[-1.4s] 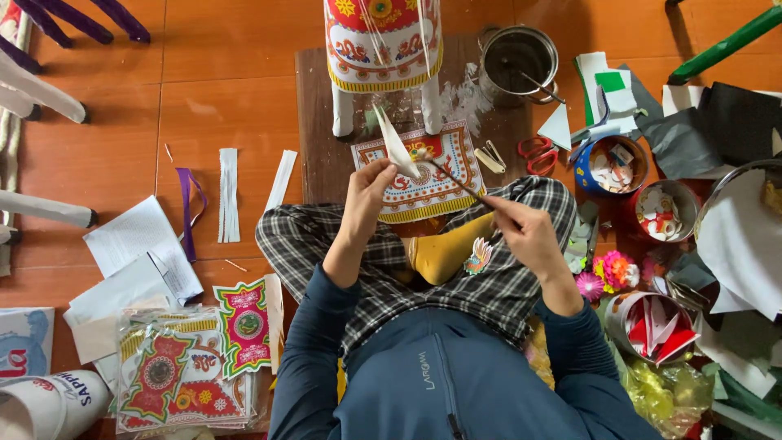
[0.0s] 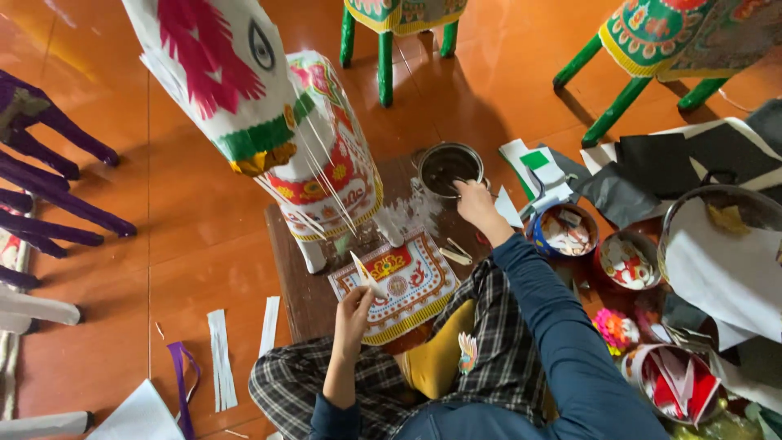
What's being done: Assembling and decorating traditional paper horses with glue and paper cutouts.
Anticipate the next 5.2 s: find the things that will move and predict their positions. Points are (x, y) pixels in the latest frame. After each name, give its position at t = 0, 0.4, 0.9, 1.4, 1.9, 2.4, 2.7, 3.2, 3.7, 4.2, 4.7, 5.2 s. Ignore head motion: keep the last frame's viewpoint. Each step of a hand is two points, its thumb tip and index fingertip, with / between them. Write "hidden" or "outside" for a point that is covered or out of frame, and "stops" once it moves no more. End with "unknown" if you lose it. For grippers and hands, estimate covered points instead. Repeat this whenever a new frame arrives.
thin glue stick applicator: (452, 187) (460, 210) stops
white folded paper horse ear: (365, 276) (386, 259) (339, 273) (133, 259) (91, 56) (123, 36) (132, 28) hidden hidden hidden hidden hidden
white and yellow paper horse ear: (364, 271) (391, 254) (404, 236) (434, 101) (348, 66) (215, 12) (224, 3) (220, 19) hidden hidden hidden (230, 10)
left hand: (372, 293)/(377, 294) (400, 287)/(401, 287) (353, 309)/(355, 283) (172, 278)/(163, 255) (100, 69)/(102, 70) (135, 44)/(123, 44) (147, 49)/(138, 43) (179, 78)/outside (167, 70)/(157, 35) (161, 62)/(159, 50) (191, 87)/(184, 67) (184, 55)/outside
right hand: (460, 199)/(453, 188) (403, 278)/(389, 270) (404, 260)/(399, 258) (428, 126)/(437, 122) outside (211, 36)/(233, 34) (221, 45)/(235, 34) (226, 51)/(203, 13) (250, 59)/(234, 30) (264, 56)/(280, 53) (253, 57)/(290, 63) (230, 58)/(247, 47)

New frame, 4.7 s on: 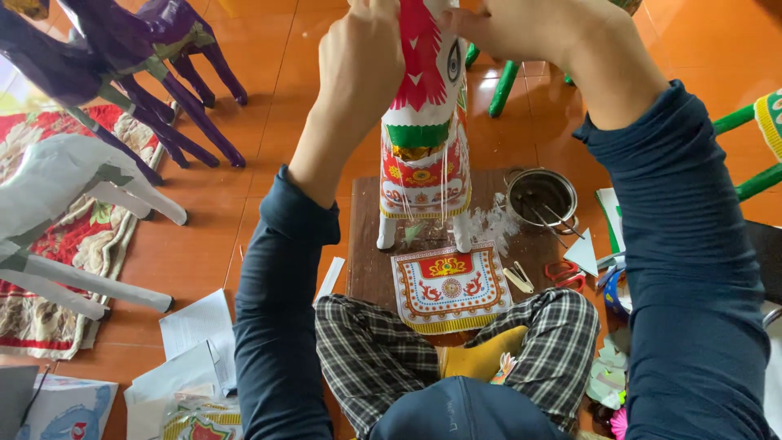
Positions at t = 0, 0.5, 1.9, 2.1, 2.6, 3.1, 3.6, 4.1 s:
left hand: (381, 29)/(382, 9) outside outside (397, 170)/(404, 172) (435, 328)/(437, 320) (433, 317)/(433, 315) (428, 320)/(426, 318) (427, 322)/(425, 321)
right hand: (446, 15)/(472, 29) (430, 10)/(445, 4) (491, 78)/(503, 32) (515, 241)/(515, 223) (601, 361)/(604, 354) (648, 405)/(651, 405) (598, 400)/(598, 400) (573, 372)/(578, 371)

